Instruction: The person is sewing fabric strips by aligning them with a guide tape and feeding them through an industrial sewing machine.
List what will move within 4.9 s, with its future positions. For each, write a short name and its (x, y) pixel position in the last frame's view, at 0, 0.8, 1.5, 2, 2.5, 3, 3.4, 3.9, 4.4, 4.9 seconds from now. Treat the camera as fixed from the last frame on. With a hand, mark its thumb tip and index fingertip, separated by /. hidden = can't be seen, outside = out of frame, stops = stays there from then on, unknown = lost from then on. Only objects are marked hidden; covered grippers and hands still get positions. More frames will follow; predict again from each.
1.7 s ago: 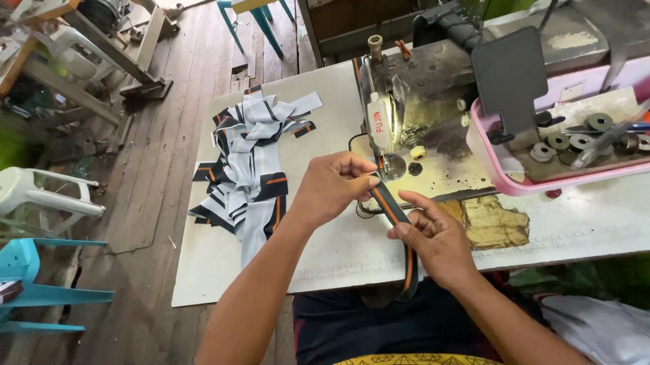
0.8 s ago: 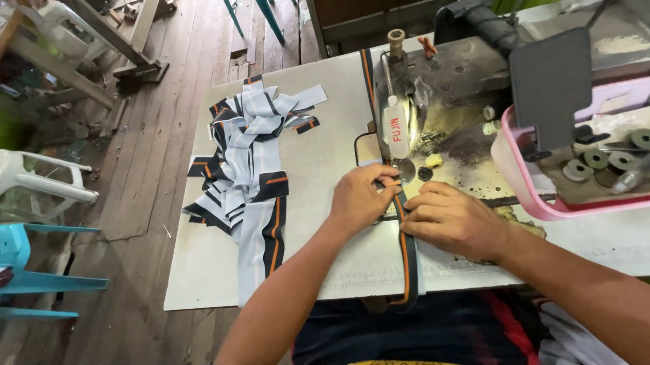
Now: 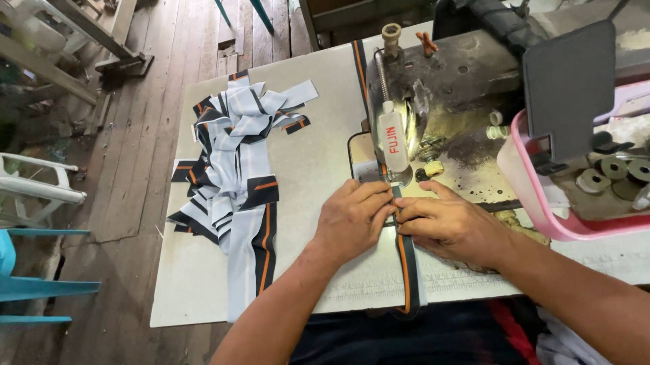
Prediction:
folded black fabric strip with orange stripe: (404, 253) (404, 254) (405, 255) (406, 256) (403, 254) (404, 254) (403, 251) (404, 249) (406, 261) (406, 283)
left hand: (392, 204)/(394, 196) (396, 208)/(390, 198) (395, 209)/(393, 203) (398, 209)/(393, 201) (397, 207)/(390, 195) (395, 203)/(387, 192) (395, 201)/(387, 189) (394, 195)/(388, 185) (363, 190)/(368, 179) (388, 214)/(387, 192)
right hand: (408, 235)/(401, 233) (403, 236)/(400, 236) (404, 233)/(403, 234) (405, 234)/(401, 236) (403, 233)/(399, 234) (401, 227)/(394, 227) (399, 224)/(394, 223) (402, 221)/(396, 221) (461, 335)/(442, 326) (409, 349)/(400, 352)

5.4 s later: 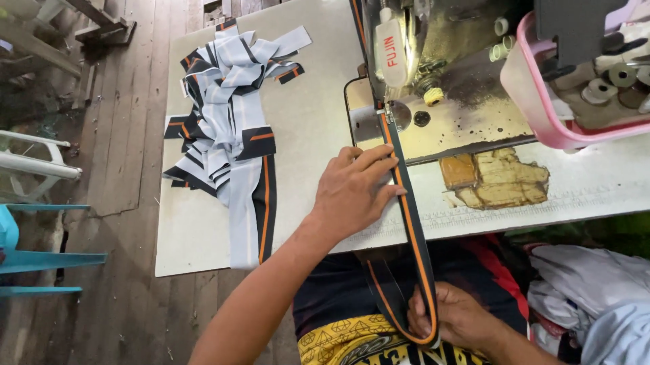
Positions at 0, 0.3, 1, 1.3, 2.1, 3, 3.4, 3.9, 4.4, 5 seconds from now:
folded black fabric strip with orange stripe: (416, 243) (414, 239) (402, 195) (401, 180) (401, 183) (401, 200) (403, 218) (404, 216) (399, 196) (399, 173)
left hand: (405, 190)/(395, 160) (406, 196)/(396, 160) (408, 203)/(393, 158) (405, 197)/(394, 156) (390, 145)/(382, 111) (372, 162)/(376, 139) (386, 175)/(389, 152) (399, 190)/(393, 160) (406, 208)/(393, 159) (410, 206)/(393, 162)
right hand: (422, 305)/(420, 311) (414, 305)/(411, 313) (415, 228)/(409, 210) (407, 233)/(404, 202) (398, 184)/(392, 152) (406, 270)/(402, 265) (410, 310)/(433, 313) (408, 300)/(437, 307) (425, 272)/(426, 263) (407, 233)/(408, 207)

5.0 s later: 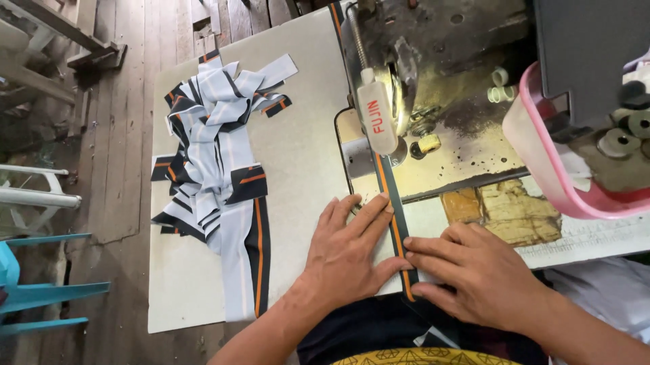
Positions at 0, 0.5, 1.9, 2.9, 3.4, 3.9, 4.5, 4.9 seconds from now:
folded black fabric strip with orange stripe: (397, 223) (394, 222) (398, 230) (397, 250) (397, 246) (397, 235) (392, 214) (388, 200)
left hand: (411, 261)/(390, 210) (405, 231)/(387, 178) (366, 200)/(373, 177) (397, 235)/(389, 197) (404, 257)/(388, 207) (405, 258)/(388, 208) (401, 233)/(385, 185) (393, 196)/(379, 158)
right hand: (409, 290)/(408, 259) (406, 273)/(402, 230) (416, 311)/(405, 295) (413, 354)/(435, 364) (405, 347)/(414, 353) (411, 281)/(403, 254) (398, 273)/(400, 228) (397, 235)/(393, 192)

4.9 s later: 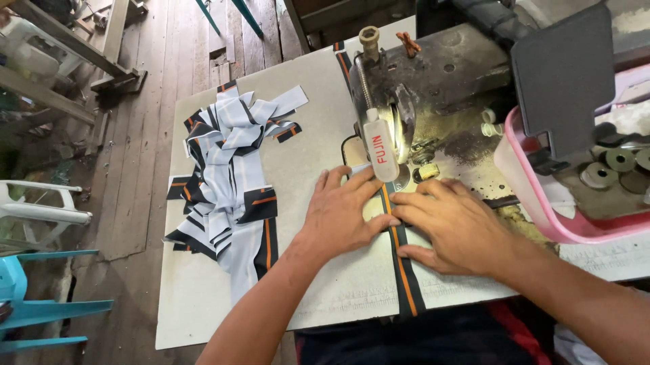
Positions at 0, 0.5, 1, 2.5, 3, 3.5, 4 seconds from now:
folded black fabric strip with orange stripe: (392, 221) (392, 212) (397, 238) (394, 238) (395, 223) (394, 218) (394, 214)
left hand: (397, 217)/(383, 181) (394, 203)/(377, 173) (363, 208)/(364, 187) (404, 267)/(391, 223) (406, 256)/(391, 219) (397, 222)/(385, 186) (391, 202)/(377, 174)
right hand: (401, 254)/(397, 213) (398, 232)/(393, 197) (421, 337)/(413, 301) (418, 289)/(418, 275) (404, 293)/(403, 255) (403, 253)/(400, 218) (394, 228)/(392, 196)

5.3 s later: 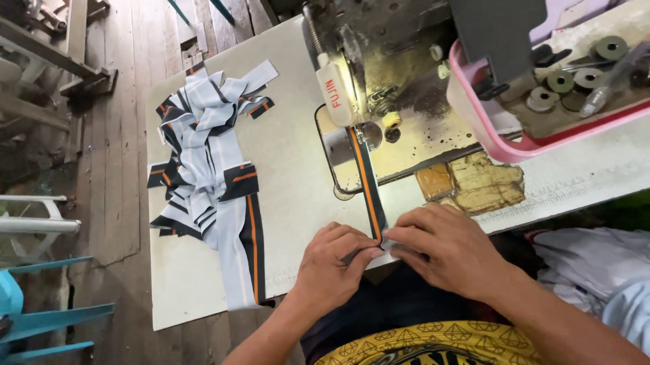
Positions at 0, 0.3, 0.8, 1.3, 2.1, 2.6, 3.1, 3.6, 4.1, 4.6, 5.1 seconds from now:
folded black fabric strip with orange stripe: (367, 182) (366, 180) (364, 178) (359, 174) (359, 177) (353, 164) (356, 155) (351, 145) (347, 141) stops
left hand: (381, 250)/(377, 246) (381, 250)/(376, 249) (374, 250)/(372, 252) (363, 233)/(369, 224) (373, 205)/(361, 178) (372, 212)/(361, 183) (363, 176)/(356, 149) (352, 147)/(339, 134) (351, 164)/(353, 161) (355, 173)/(355, 175) (354, 177)/(356, 181)
right hand: (391, 250)/(387, 237) (382, 239)/(383, 235) (387, 235)/(382, 236) (381, 242)/(382, 235) (379, 245)/(381, 241) (379, 242)/(384, 247) (372, 194)/(376, 204) (366, 172)/(365, 175) (378, 181)/(371, 179) (379, 185)/(370, 181) (379, 184)/(367, 183)

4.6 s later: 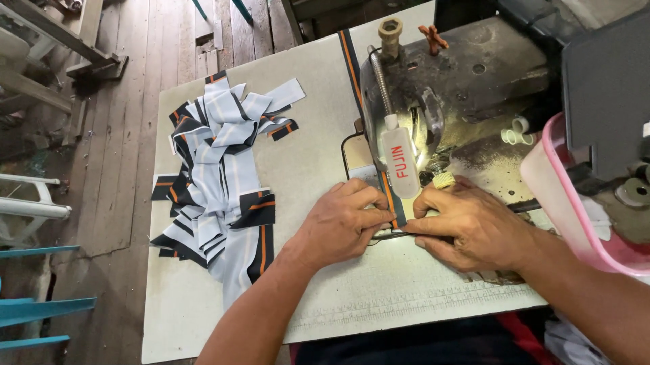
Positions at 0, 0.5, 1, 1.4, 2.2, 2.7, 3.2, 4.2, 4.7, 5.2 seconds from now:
folded black fabric strip with orange stripe: (386, 188) (385, 185) (384, 183) (383, 182) (382, 177) (364, 123) (362, 125) (359, 116) stops
white and black fabric strip with orange stripe: (248, 255) (248, 255) (248, 255) (248, 255) (248, 255) (248, 255) (248, 255) (273, 291) (268, 300) (269, 304)
left hand: (390, 220)/(388, 221) (390, 225)/(390, 228) (393, 225)/(393, 227) (367, 198)/(377, 202) (383, 245)/(391, 218) (381, 212)/(384, 189) (366, 192)/(374, 163) (283, 216)/(279, 213) (263, 207)/(259, 194) (258, 209)/(260, 210)
right hand: (418, 239)/(407, 232) (419, 239)/(404, 234) (422, 236)/(407, 231) (420, 238)/(404, 232) (418, 232)/(402, 221) (414, 213)/(408, 194) (413, 209)/(407, 194) (396, 256)/(384, 252) (363, 297)/(357, 289) outside

